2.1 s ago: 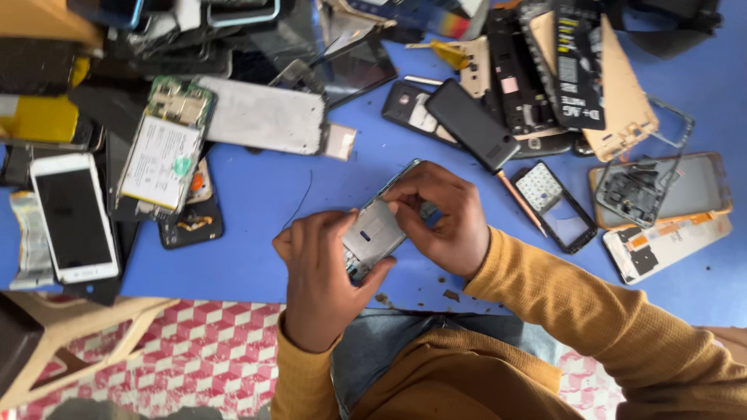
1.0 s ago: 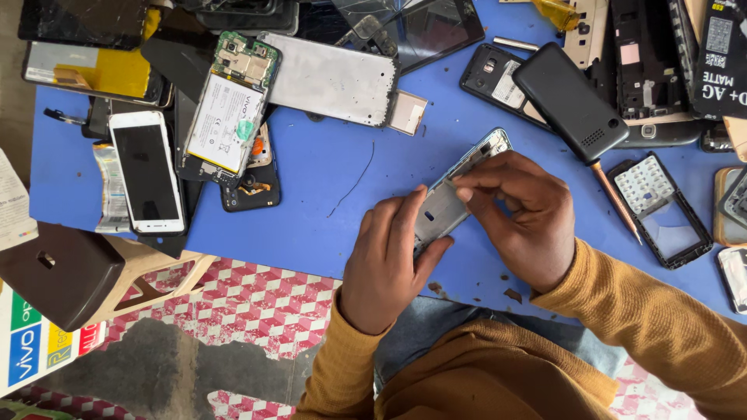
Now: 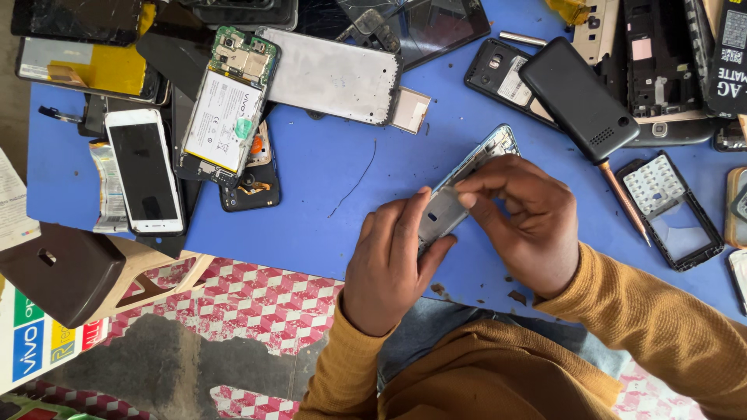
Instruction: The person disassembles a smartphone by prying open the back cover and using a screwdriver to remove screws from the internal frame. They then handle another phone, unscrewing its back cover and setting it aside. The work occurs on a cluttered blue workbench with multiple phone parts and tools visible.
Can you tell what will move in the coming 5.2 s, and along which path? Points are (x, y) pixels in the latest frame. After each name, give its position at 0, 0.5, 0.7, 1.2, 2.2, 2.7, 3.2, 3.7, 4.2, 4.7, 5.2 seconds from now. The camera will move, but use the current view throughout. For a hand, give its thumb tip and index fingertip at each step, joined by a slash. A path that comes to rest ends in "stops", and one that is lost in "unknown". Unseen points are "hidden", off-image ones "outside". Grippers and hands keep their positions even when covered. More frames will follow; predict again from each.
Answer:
light blue phone frame with silver inner plate: (460, 189) (460, 187) (460, 187) (459, 188) (465, 178) (463, 180) (463, 181) (463, 174) (462, 169) (464, 167) (466, 163)
left hand: (453, 240)/(422, 187) (451, 239)/(420, 188) (449, 239)/(420, 189) (448, 247)/(397, 181) (448, 253)/(417, 195) (452, 255)/(417, 195) (453, 256)/(419, 198) (448, 257)/(423, 194) (448, 249)/(431, 198) (447, 247)/(429, 197) (447, 242)/(430, 194)
right hand: (465, 199)/(461, 188) (459, 203)/(452, 192) (450, 212)/(443, 206) (465, 199)/(460, 186) (452, 211)/(446, 205) (444, 216)/(441, 205) (444, 216)/(441, 208) (447, 210)/(446, 204) (448, 209)/(445, 205) (455, 203)/(450, 197) (450, 208)/(447, 201)

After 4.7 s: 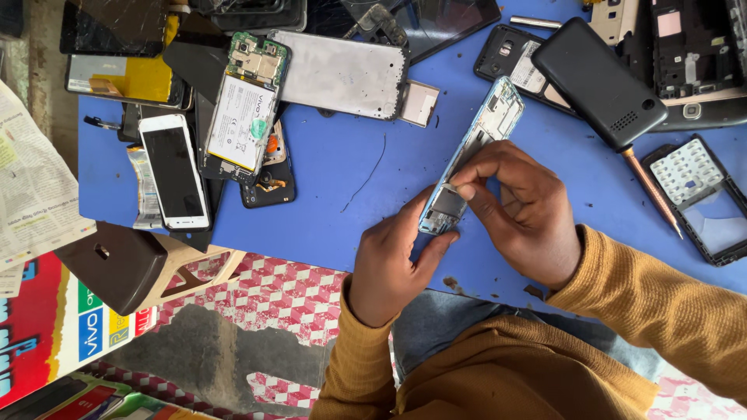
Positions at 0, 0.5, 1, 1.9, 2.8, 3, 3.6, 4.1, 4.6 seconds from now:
left hand: (456, 234)/(435, 184) (455, 229)/(436, 181) (454, 229)/(435, 180) (456, 232)/(433, 182) (454, 230)/(424, 171) stops
right hand: (461, 189)/(455, 183) (456, 194)/(452, 187) (456, 194)/(452, 187) (449, 210)/(443, 204) (455, 194)/(451, 183) (455, 194)/(451, 185) (460, 186)/(456, 177) (449, 204)/(448, 198) (447, 209)/(445, 201)

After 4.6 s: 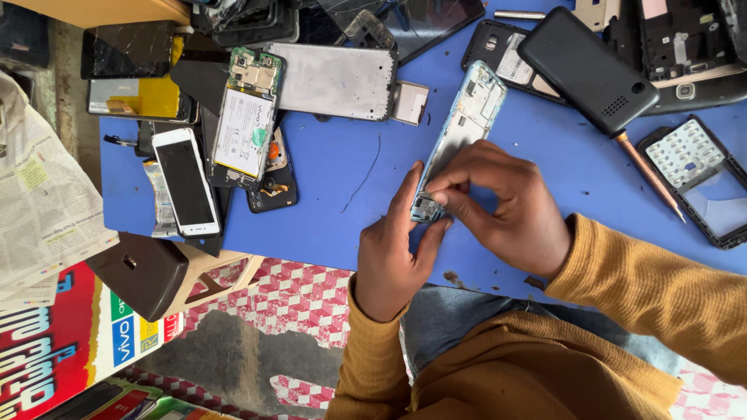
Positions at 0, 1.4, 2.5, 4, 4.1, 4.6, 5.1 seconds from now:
left hand: (448, 217)/(415, 161) (440, 217)/(411, 162) (445, 221)/(421, 168) (430, 207)/(408, 156) stops

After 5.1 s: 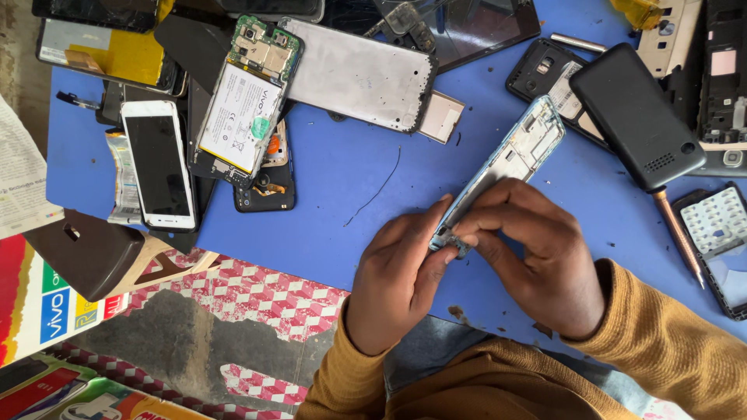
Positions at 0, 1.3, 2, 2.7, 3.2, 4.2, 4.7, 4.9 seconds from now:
right hand: (464, 240)/(461, 226) (469, 231)/(461, 217) (484, 257)/(457, 233) (480, 241)/(473, 226) (470, 236)/(459, 221) (478, 255)/(456, 234) (473, 234)/(471, 221) (473, 238)/(474, 226)

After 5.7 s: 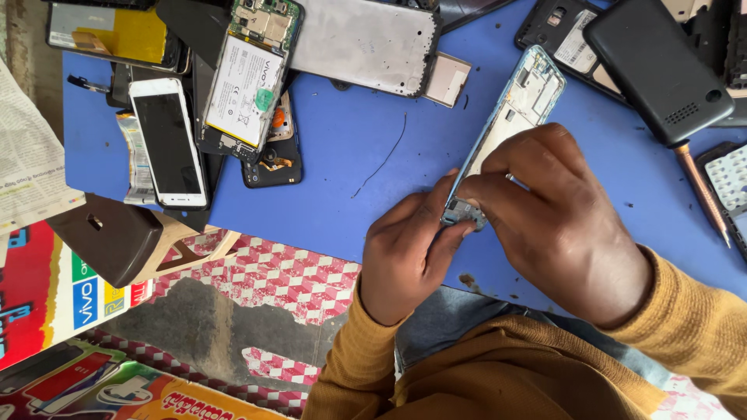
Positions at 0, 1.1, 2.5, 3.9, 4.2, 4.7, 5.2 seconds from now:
left hand: (469, 221)/(453, 169) (467, 217)/(445, 166) (465, 219)/(449, 170) (441, 209)/(439, 201) (419, 211)/(405, 187) (462, 222)/(445, 176) (463, 223)/(447, 178)
right hand: (486, 200)/(468, 185) (502, 182)/(489, 176) (465, 207)/(463, 192) (463, 217)/(466, 202) (466, 205)/(465, 187) (470, 213)/(471, 195) (468, 210)/(468, 196)

